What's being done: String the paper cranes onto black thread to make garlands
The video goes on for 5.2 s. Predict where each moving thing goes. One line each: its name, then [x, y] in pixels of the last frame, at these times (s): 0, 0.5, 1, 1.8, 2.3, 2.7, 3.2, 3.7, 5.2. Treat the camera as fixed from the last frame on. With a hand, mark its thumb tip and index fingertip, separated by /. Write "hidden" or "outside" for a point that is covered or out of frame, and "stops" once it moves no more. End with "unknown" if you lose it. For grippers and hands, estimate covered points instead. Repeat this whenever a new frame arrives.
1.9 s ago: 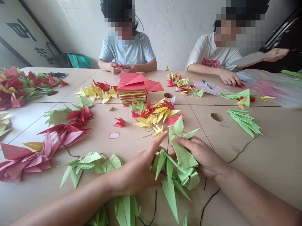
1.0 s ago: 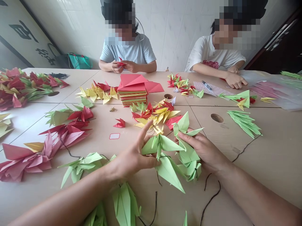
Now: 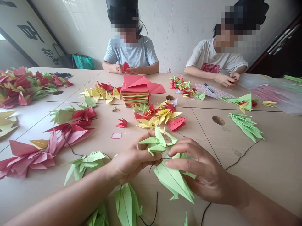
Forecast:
green paper crane garland on black thread: [170, 163] [178, 149] [179, 146] [179, 149] [177, 150] [172, 158] [170, 157] [167, 152] [172, 167]
left hand: [164, 154]/[161, 135] [161, 145]/[161, 142] [159, 139]/[162, 141] [163, 147]/[170, 148] [167, 154]/[169, 145] [169, 155]/[170, 154] [164, 150]/[170, 151] [157, 140]/[162, 142] [166, 150]/[177, 153]
right hand: [178, 167]/[165, 166] [186, 146]/[180, 148] [190, 141]/[184, 144] [187, 134]/[181, 135] [185, 140]/[184, 146] [175, 155]/[180, 161] [174, 164]/[172, 165] [200, 188]/[224, 200] [176, 160]/[178, 164]

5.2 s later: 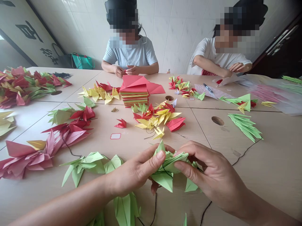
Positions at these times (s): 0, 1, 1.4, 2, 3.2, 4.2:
green paper crane garland on black thread: [171, 168] [170, 171] [170, 170] [172, 164] [183, 164] [182, 167]
left hand: [164, 151]/[176, 153] [167, 154]/[175, 173] [167, 153]/[171, 183] [167, 161]/[170, 144] [163, 157]/[167, 149] [161, 150]/[162, 155]
right hand: [175, 161]/[177, 164] [176, 164]/[174, 168] [174, 165]/[175, 171] [167, 170]/[163, 145] [175, 159]/[169, 155] [176, 164]/[176, 169]

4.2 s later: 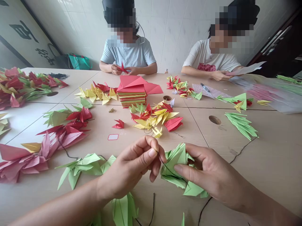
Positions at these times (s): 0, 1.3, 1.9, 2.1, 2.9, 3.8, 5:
green paper crane garland on black thread: [178, 167] [191, 160] [189, 157] [190, 154] [191, 150] [179, 144] [176, 156]
left hand: [157, 150]/[158, 156] [172, 204]/[175, 148] [173, 191]/[169, 160] [173, 184]/[168, 159] [170, 168]/[165, 155] [167, 160]/[160, 140] [167, 177]/[166, 154]
right hand: [173, 165]/[173, 169] [207, 147]/[210, 148] [198, 145]/[196, 133] [200, 146]/[198, 130] [205, 139]/[206, 121] [194, 130]/[195, 131] [183, 141]/[184, 138]

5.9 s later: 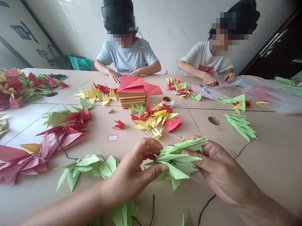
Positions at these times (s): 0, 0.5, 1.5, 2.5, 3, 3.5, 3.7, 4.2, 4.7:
green paper crane garland on black thread: [177, 158] [178, 160] [176, 163] [182, 185] [177, 177] [172, 171] [170, 169] [169, 167] [168, 163]
left hand: [166, 163]/[162, 154] [167, 169]/[164, 155] [169, 170]/[166, 166] [172, 182]/[173, 187] [171, 171]/[168, 177] [165, 161]/[168, 166] [164, 160]/[163, 164] [164, 162]/[158, 166] [163, 156]/[160, 157]
right hand: [182, 150]/[180, 150] [181, 151]/[179, 150] [174, 162]/[173, 163] [187, 171]/[173, 164] [175, 163]/[173, 166] [182, 158]/[179, 162] [186, 153]/[185, 162] [191, 141]/[190, 147] [196, 147]/[184, 135]

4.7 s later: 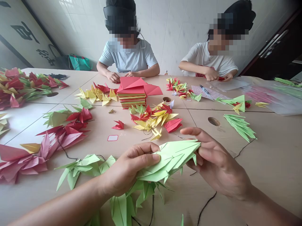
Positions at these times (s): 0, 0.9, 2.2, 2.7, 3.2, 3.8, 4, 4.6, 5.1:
green paper crane garland on black thread: [168, 163] [161, 167] [164, 162] [167, 155] [173, 150] [179, 147] [178, 147] [188, 148] [182, 148]
left hand: [162, 156]/[159, 157] [163, 153]/[163, 153] [161, 157]/[162, 155] [161, 155]/[162, 146] [154, 150]/[166, 144] [150, 149]/[165, 143] [163, 167]/[168, 154] [157, 164]/[161, 165] [161, 158]/[158, 156]
right hand: [195, 147]/[184, 135] [192, 138]/[188, 137] [164, 168]/[165, 170] [169, 154]/[166, 158] [182, 138]/[179, 148] [194, 129]/[195, 141] [194, 129]/[195, 141] [187, 146]/[187, 149] [181, 145]/[181, 151]

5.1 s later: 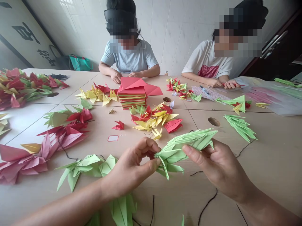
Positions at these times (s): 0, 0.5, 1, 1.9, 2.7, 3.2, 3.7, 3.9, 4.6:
green paper crane garland on black thread: [182, 148] [180, 152] [179, 151] [186, 141] [187, 141] [183, 145] [184, 144] [186, 144] [189, 141]
left hand: [161, 158]/[159, 156] [170, 168]/[163, 152] [165, 159]/[159, 151] [168, 165]/[166, 157] [157, 144]/[160, 146] [153, 140]/[161, 144] [155, 148]/[163, 136] [154, 145]/[161, 136] [155, 147]/[164, 152]
right hand: [182, 146]/[182, 151] [180, 151]/[182, 157] [179, 151]/[177, 155] [189, 137]/[191, 140] [190, 138]/[193, 140] [183, 144]/[183, 146] [183, 141]/[179, 140] [184, 145]/[183, 145] [185, 142]/[187, 146]

